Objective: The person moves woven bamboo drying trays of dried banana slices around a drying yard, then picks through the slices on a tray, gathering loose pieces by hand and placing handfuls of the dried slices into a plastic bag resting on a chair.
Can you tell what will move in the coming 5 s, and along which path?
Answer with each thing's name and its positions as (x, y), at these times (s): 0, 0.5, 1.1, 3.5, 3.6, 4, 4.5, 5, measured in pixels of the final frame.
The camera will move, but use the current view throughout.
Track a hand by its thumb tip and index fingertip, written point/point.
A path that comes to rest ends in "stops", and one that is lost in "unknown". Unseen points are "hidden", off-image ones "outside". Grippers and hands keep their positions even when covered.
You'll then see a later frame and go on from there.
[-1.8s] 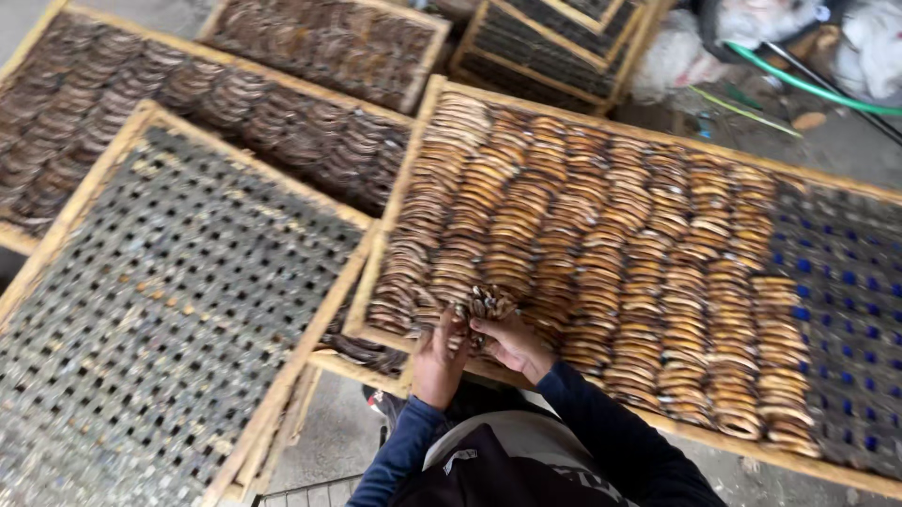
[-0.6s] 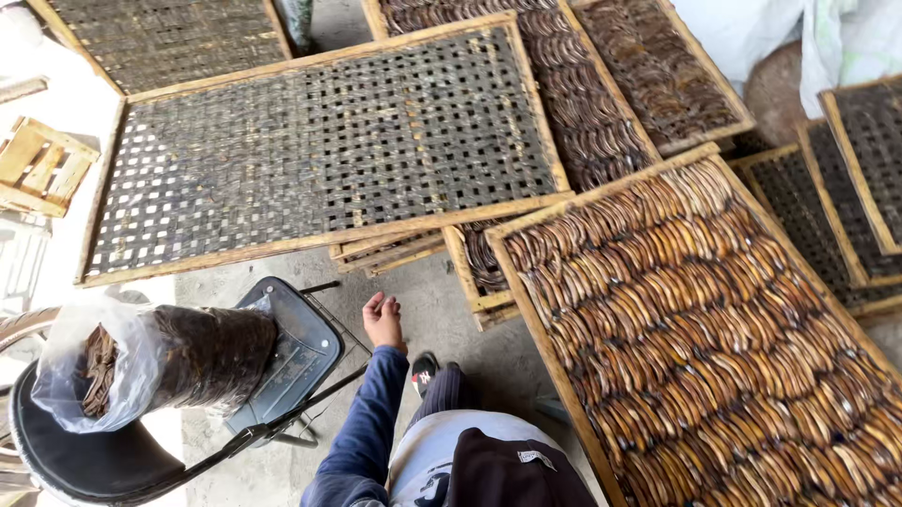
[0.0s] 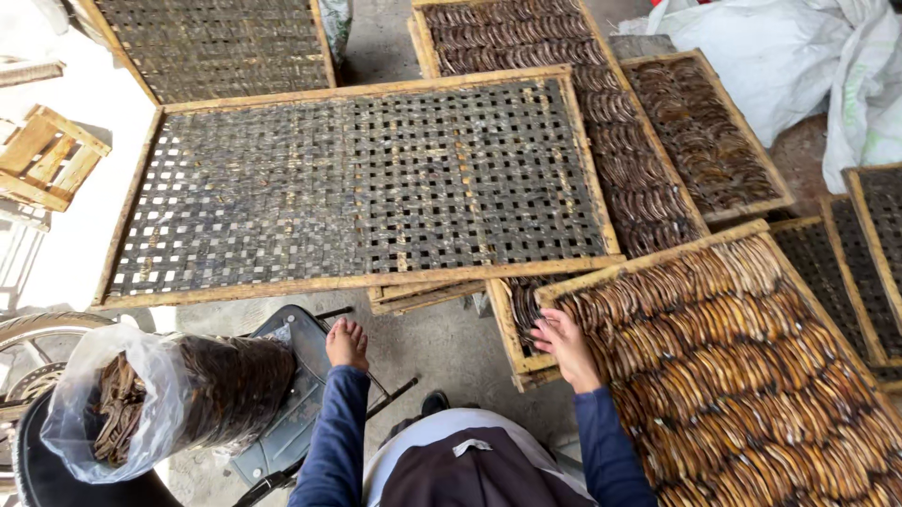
empty woven bamboo tray: (359, 187) (359, 187) (366, 211) hidden (328, 103) stops
tray of golden banana slices: (747, 415) (747, 415) (747, 415) (747, 415) (747, 415) (747, 415) (747, 415) (883, 506)
left hand: (337, 309)/(339, 306) (311, 302)/(328, 302) (293, 300)/(309, 308) (240, 334)/(243, 343) (240, 329)/(243, 337) (261, 275)/(262, 281) (378, 230)/(377, 230) (527, 322)/(519, 334)
right hand: (539, 318)/(538, 306) (571, 197)/(577, 191) (578, 193)/(596, 203) unknown

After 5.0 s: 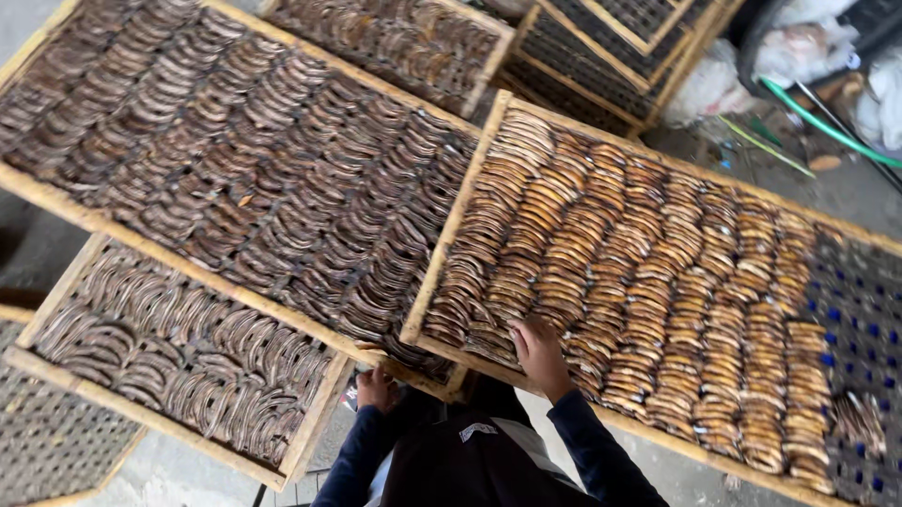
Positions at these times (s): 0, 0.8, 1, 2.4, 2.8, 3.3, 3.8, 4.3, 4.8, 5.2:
large tray of dark banana slices: (247, 176) (241, 160) (226, 178) (253, 233) (231, 264) (238, 267) stops
tray of golden banana slices: (676, 289) (673, 309) (648, 297) (622, 307) (618, 294) (618, 287) (643, 310) (700, 325) (689, 334) (665, 319)
left hand: (383, 349)/(389, 359) (382, 350)/(385, 357) (357, 351)/(354, 362) (213, 418)/(216, 429) (137, 484)/(133, 502) (229, 470)/(213, 486) (309, 454)/(294, 452) (425, 356)/(421, 348) (485, 373)/(482, 361) (584, 401)/(588, 396)
right hand: (512, 333)/(509, 322) (468, 379)/(470, 369) (473, 380)/(478, 364) (472, 368)/(463, 352) (472, 364)/(462, 349) (473, 360)/(459, 344) (456, 372)/(453, 346) (544, 418)/(554, 400) (696, 433)/(715, 423) (860, 435)/(874, 428)

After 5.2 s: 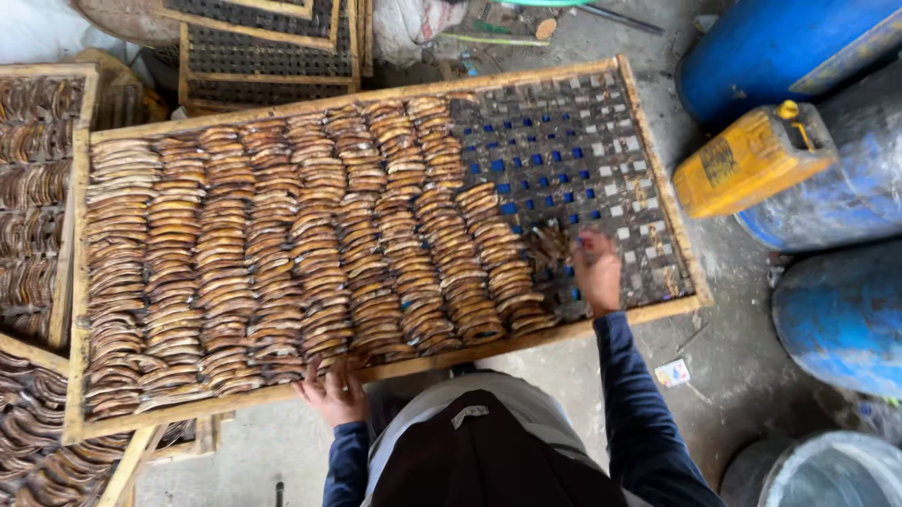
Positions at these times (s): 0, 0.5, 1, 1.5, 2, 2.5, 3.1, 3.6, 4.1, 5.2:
tray of golden banana slices: (374, 246) (390, 234) stops
curved dried banana slice: hidden hidden (534, 228) (451, 234) (467, 194) (473, 188) (477, 186) (477, 186) (477, 186) hidden
left hand: (342, 366)/(337, 361) (375, 327)/(372, 319) (433, 284)/(432, 275) (466, 253)/(453, 234) (460, 191)/(456, 186) (454, 190)/(457, 181) (470, 221)/(472, 214) (524, 259)/(527, 245) (531, 256)/(534, 245) (502, 201)/(497, 194)
right hand: (571, 248)/(578, 236) (565, 248)/(566, 244) (552, 231)/(554, 224) (457, 248)/(462, 225) (477, 189)/(475, 185) (481, 184)/(477, 179) (547, 257)/(545, 238) (585, 240)/(584, 227) (544, 265)/(545, 249) (505, 184)/(507, 171)

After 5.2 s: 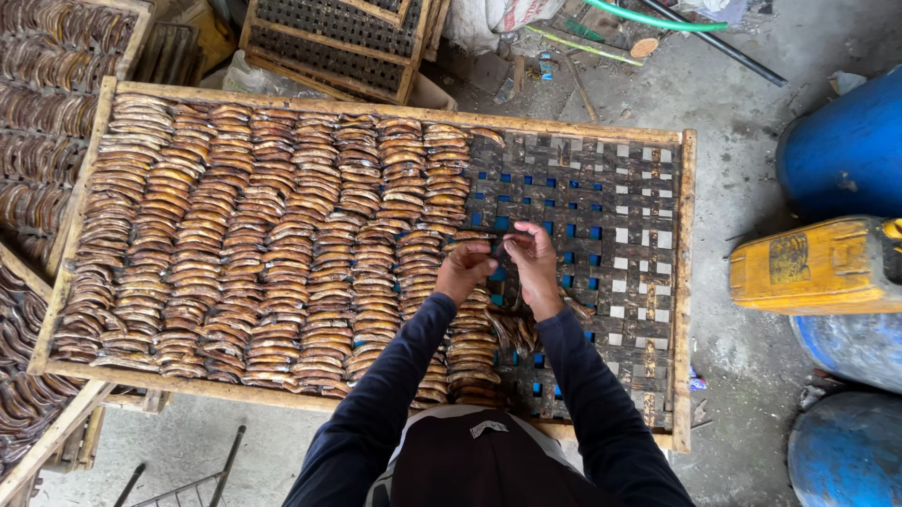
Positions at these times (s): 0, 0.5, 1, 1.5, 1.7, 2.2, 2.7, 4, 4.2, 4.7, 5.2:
curved dried banana slice: (486, 235) (477, 243) (470, 228) (475, 236) (475, 237) hidden hidden hidden hidden hidden hidden
curved dried banana slice: hidden hidden hidden hidden (500, 315) (480, 238) (486, 227) (487, 216) (488, 220) stops
left hand: (496, 259)/(494, 248) (483, 255)/(479, 249) (461, 250)/(467, 228) (467, 243)/(470, 232) (472, 253)/(477, 244) (476, 231)/(480, 225) (475, 221)/(472, 217) (477, 210)/(481, 204) (477, 215)/(480, 208) (467, 237)/(471, 225) (491, 302)/(494, 292)
right hand: (505, 242)/(512, 227) (487, 243)/(488, 233) (478, 228)/(474, 224) (493, 323)/(500, 312) (499, 323)/(509, 321) (494, 248)/(494, 238) (499, 231)/(500, 226) (498, 221)/(497, 217) (497, 220)/(493, 216) (559, 271)/(558, 266) (524, 339)/(528, 333)

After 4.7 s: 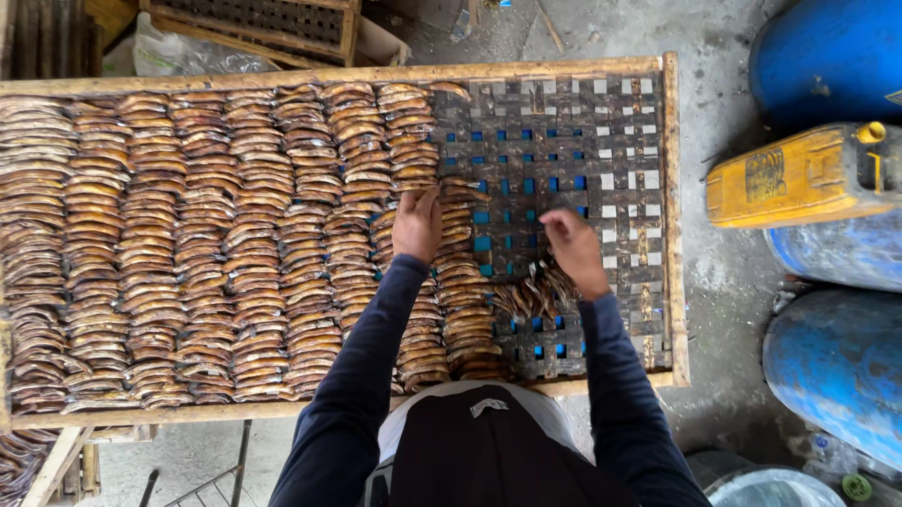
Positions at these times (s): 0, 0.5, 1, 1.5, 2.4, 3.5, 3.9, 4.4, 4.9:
curved dried banana slice: hidden hidden (487, 236) (449, 166) (460, 163) (457, 168) (457, 168) (457, 168) hidden
curved dried banana slice: hidden hidden hidden hidden hidden (570, 257) (464, 260) (452, 235) (450, 152)
left hand: (439, 203)/(441, 189) (475, 266)/(476, 255) (483, 242)/(483, 228) (442, 162)/(443, 149) (445, 165)/(450, 152) (474, 291)/(475, 278) (469, 257)/(471, 246) (440, 241)/(442, 229) (402, 273)/(399, 272)
right hand: (542, 224)/(539, 219) (514, 298)/(518, 292) (498, 223)/(498, 216) (458, 173)/(459, 161) (473, 161)/(469, 151) (567, 251)/(573, 244) (472, 274)/(475, 260) (458, 217)/(458, 213) (442, 138)/(454, 131)

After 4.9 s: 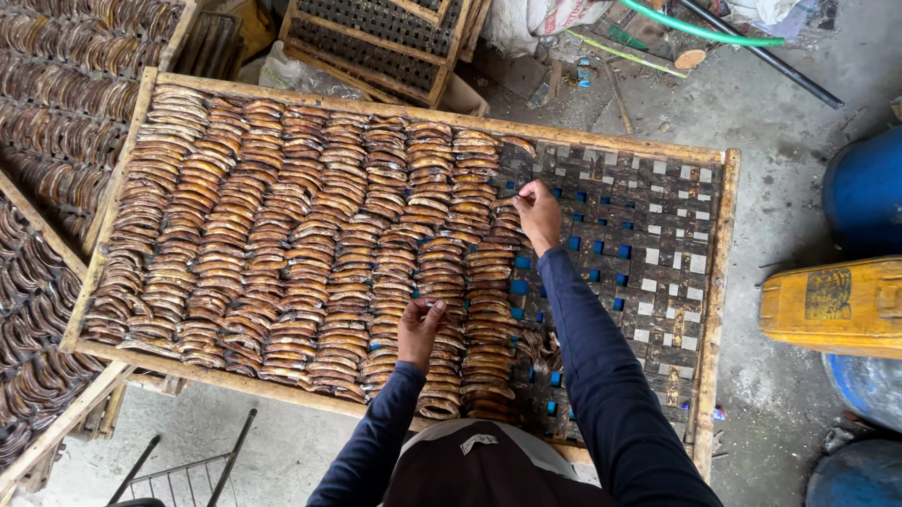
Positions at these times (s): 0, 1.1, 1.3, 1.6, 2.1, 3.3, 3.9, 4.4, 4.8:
curved dried banana slice: (513, 201) (520, 204) (508, 195) (499, 187) (515, 201) (515, 201) (515, 201) hidden hidden
curved dried banana slice: hidden hidden hidden hidden hidden (559, 334) (500, 316) (518, 237) (514, 184)
left hand: (442, 302)/(439, 301) (458, 292)/(456, 286) (433, 316)/(433, 311) (412, 333)/(411, 330) (430, 330)/(428, 327) (544, 345)/(550, 332) (487, 311)/(500, 305) (461, 315)/(464, 305) (442, 332)/(444, 327)
right hand: (508, 189)/(520, 185) (521, 207)/(519, 203) (509, 198)/(511, 185) (504, 195)/(506, 189) (600, 262)/(597, 255) (557, 346)/(571, 327) (509, 310)/(509, 299) (527, 237)/(528, 228) (507, 175)/(509, 168)

